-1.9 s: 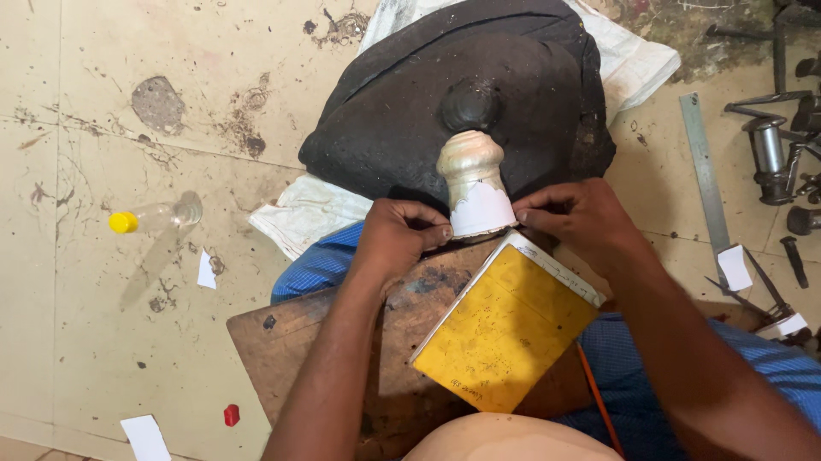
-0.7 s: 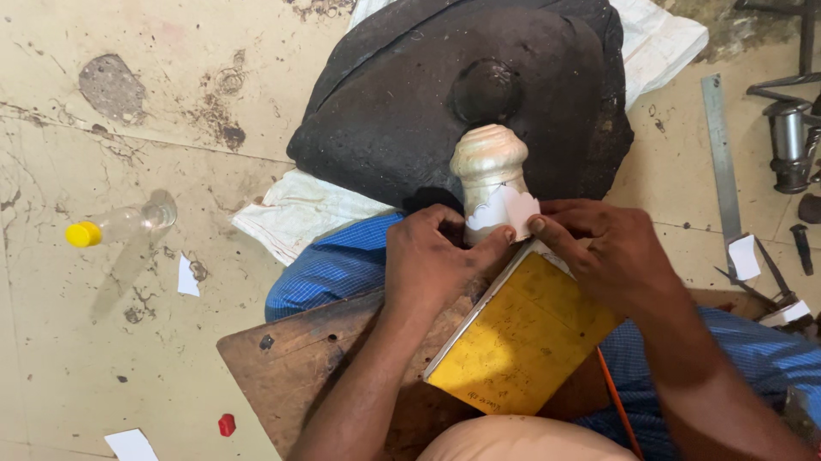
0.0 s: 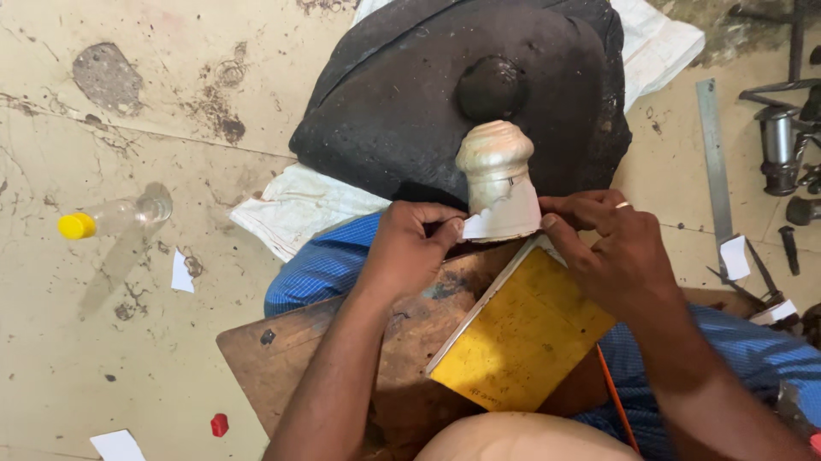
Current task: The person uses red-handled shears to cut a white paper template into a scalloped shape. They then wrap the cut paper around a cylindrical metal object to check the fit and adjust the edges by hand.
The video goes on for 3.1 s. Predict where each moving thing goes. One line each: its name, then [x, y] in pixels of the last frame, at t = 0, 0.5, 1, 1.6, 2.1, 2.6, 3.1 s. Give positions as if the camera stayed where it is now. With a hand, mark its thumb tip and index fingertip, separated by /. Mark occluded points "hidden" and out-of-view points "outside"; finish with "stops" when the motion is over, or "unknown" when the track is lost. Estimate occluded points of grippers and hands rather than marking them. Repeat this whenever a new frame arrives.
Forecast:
left hand: [468, 221]/[470, 215] [461, 199]/[470, 214] [469, 218]/[469, 220] [473, 220]/[469, 218] [473, 216]/[469, 217] [467, 221]/[458, 214] [462, 243]/[474, 225]

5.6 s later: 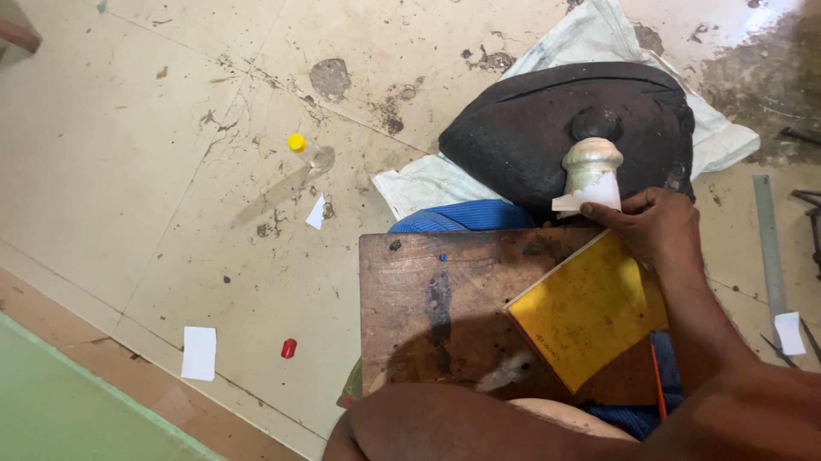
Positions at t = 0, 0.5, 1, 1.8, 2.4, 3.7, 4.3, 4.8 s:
cylindrical metal piece with domed top: [593, 175] [594, 173] [591, 178] [591, 178] [592, 191] [588, 235] [567, 270] [565, 282]
scalloped white paper template: [593, 196] [595, 194] [591, 198] [590, 200] [592, 207] [627, 256] [604, 286] [594, 304]
right hand: [586, 215]/[621, 224] [588, 213]/[624, 222] [586, 215]/[618, 224] [580, 216]/[616, 223] [581, 221]/[616, 227] [610, 294]/[601, 222] [581, 329]/[568, 254] [569, 342]/[585, 271]

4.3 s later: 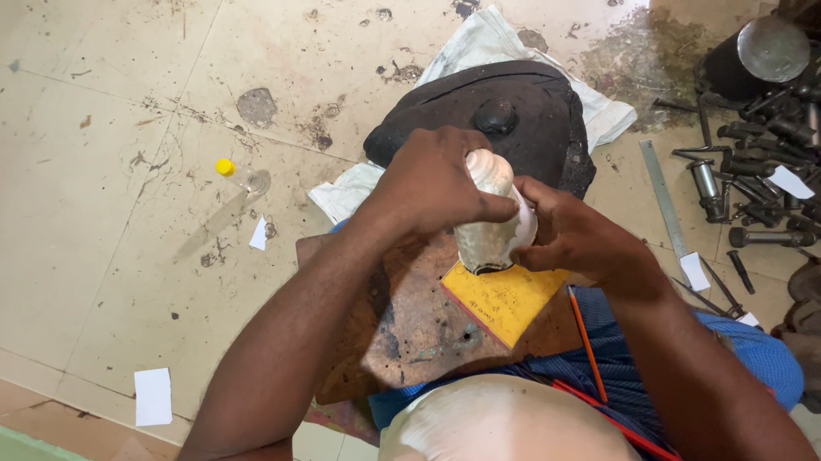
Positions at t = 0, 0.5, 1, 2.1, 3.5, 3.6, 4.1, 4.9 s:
cylindrical metal piece with domed top: [489, 213] [493, 227] [511, 241] [489, 244] [497, 247] [498, 246] [498, 244] [492, 243]
scalloped white paper template: [523, 223] [523, 245] [526, 268] [509, 267] stops
left hand: [506, 212]/[485, 164] [503, 232]/[505, 192] [516, 248]/[531, 209] [483, 286]/[465, 182] [485, 294]/[491, 192] [484, 293]/[491, 192] [481, 288]/[491, 192] [478, 286]/[486, 197]
right hand: [511, 263]/[491, 202] [507, 281]/[512, 219] [513, 291]/[531, 235] [497, 293]/[526, 234] [512, 287]/[527, 251] [511, 287]/[527, 252] [509, 287]/[524, 252] [503, 285]/[525, 249]

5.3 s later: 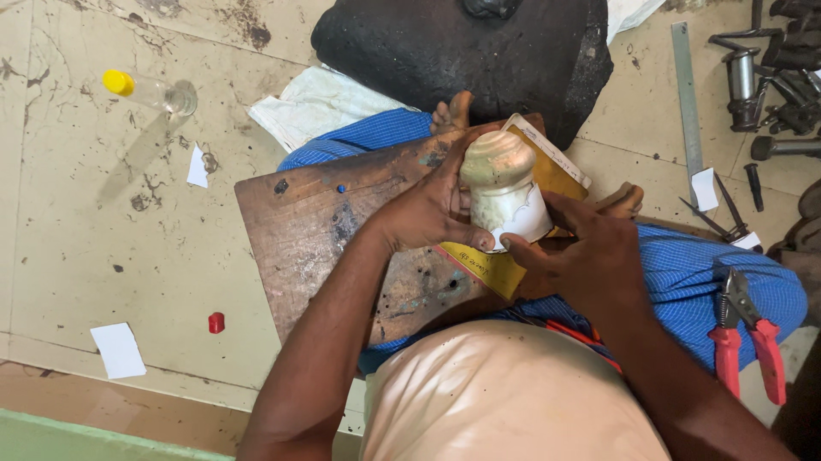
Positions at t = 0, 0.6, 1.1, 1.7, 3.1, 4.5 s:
cylindrical metal piece with domed top: [503, 190] [504, 202] [509, 196] [478, 211] [473, 218] [466, 215]
scalloped white paper template: [523, 222] [514, 235] [519, 231] [490, 247] [481, 257] [478, 251]
left hand: [493, 249]/[495, 124] [476, 250]/[495, 132] [500, 253]/[482, 138] [468, 269]/[460, 146] [459, 276]/[462, 152] [455, 273]/[455, 150]
right hand: [509, 249]/[548, 196] [508, 259]/[540, 221] [504, 263]/[548, 232] [515, 250]/[515, 214] [510, 260]/[514, 201] [516, 244]/[511, 232]

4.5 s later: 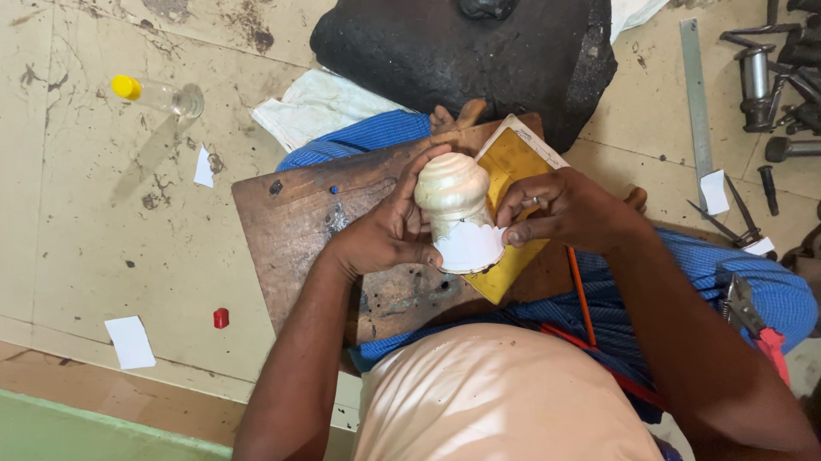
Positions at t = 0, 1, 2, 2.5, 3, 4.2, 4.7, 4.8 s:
cylindrical metal piece with domed top: [458, 210] [459, 210] [441, 242] [451, 265] [458, 266] [456, 262] stops
scalloped white paper template: [470, 247] [473, 246] [472, 271] [489, 286] stops
left hand: [444, 268]/[445, 144] [446, 267]/[450, 143] [442, 289]/[414, 193] [458, 313]/[419, 233] [451, 306]/[436, 236] [456, 298]/[435, 222] [454, 300]/[435, 219] [451, 297]/[432, 216]
right hand: [510, 241]/[505, 228] [510, 235]/[507, 223] [508, 290]/[508, 252] [509, 298]/[513, 263] [514, 285]/[518, 265] [509, 290]/[515, 263] stops

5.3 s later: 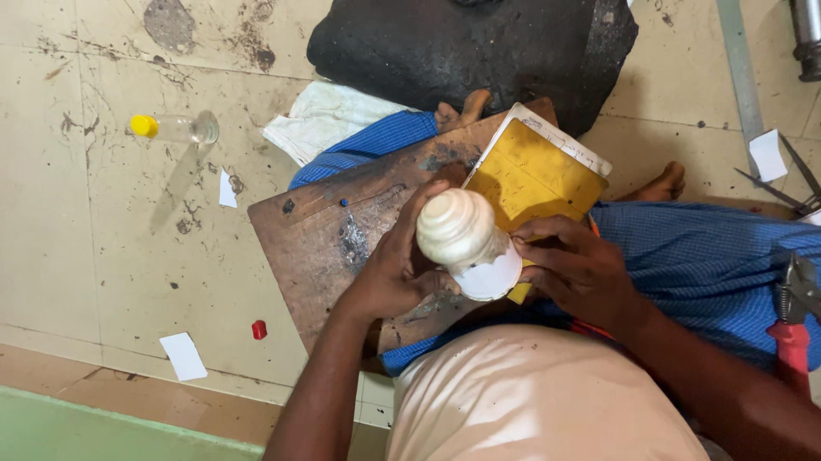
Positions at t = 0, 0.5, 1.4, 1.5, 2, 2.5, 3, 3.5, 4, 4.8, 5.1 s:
cylindrical metal piece with domed top: [467, 242] [475, 231] [449, 223] [452, 222] [474, 222] [469, 260] [483, 253] [490, 249] stops
scalloped white paper template: [490, 275] [491, 267] [481, 238] [482, 239] [491, 231] [496, 264] [517, 254] [510, 253] [518, 261] stops
left hand: [453, 286]/[444, 185] [466, 282]/[460, 167] [453, 273]/[452, 185] [451, 269]/[484, 196] [460, 266]/[496, 193] [486, 295]/[482, 223] [485, 260]/[497, 222] [479, 271]/[485, 225] [486, 277]/[497, 240] [503, 288]/[502, 231] [509, 293]/[506, 232]
right hand: [521, 275]/[521, 255] [506, 293]/[521, 247] [499, 241]/[502, 205] [496, 238]/[499, 204] [509, 219]/[508, 186] [520, 309]/[511, 221] [515, 286]/[521, 216] [532, 279]/[527, 230] [517, 278]/[536, 247] [524, 292]/[551, 221] [526, 293]/[552, 222]

